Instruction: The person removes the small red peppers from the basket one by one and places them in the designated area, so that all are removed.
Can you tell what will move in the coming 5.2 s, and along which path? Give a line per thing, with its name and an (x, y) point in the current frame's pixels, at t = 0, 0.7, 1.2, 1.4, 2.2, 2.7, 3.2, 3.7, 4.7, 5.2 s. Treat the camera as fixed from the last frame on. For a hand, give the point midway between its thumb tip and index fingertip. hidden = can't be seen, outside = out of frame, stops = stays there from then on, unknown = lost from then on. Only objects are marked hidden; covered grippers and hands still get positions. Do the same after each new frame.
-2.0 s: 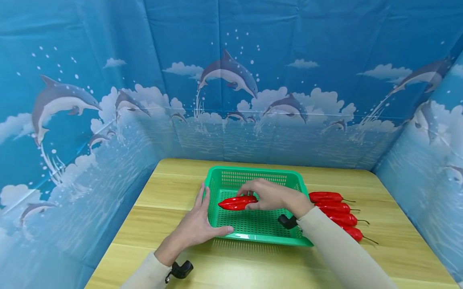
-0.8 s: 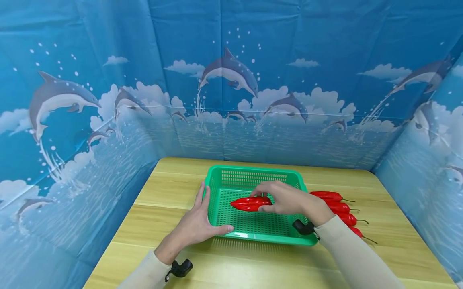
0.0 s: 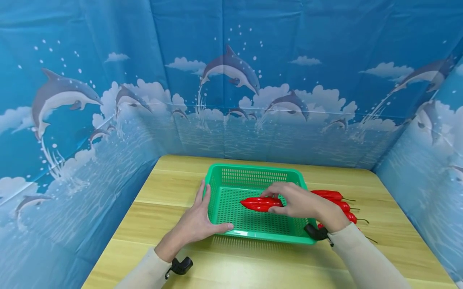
small red pepper: (262, 204) (271, 207) (276, 208) (277, 208) (284, 209) (287, 210) (294, 209) (303, 211) (319, 216) (332, 220)
right hand: (272, 206) (280, 209) (285, 210) (286, 210) (294, 211) (296, 212) (303, 212) (311, 213) (326, 217) (339, 223)

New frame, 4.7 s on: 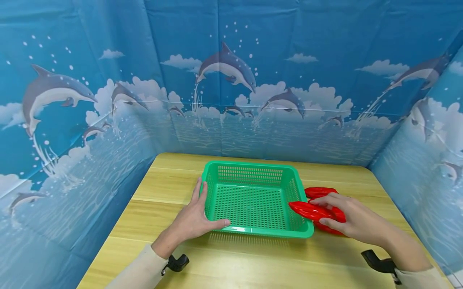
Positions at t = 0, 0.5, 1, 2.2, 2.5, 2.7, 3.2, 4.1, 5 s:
small red pepper: (314, 213) (326, 217) (336, 222) (339, 232) (339, 235) (340, 236) (340, 241) stops
right hand: (321, 214) (333, 219) (346, 225) (348, 236) (349, 238) (349, 239) (350, 242) stops

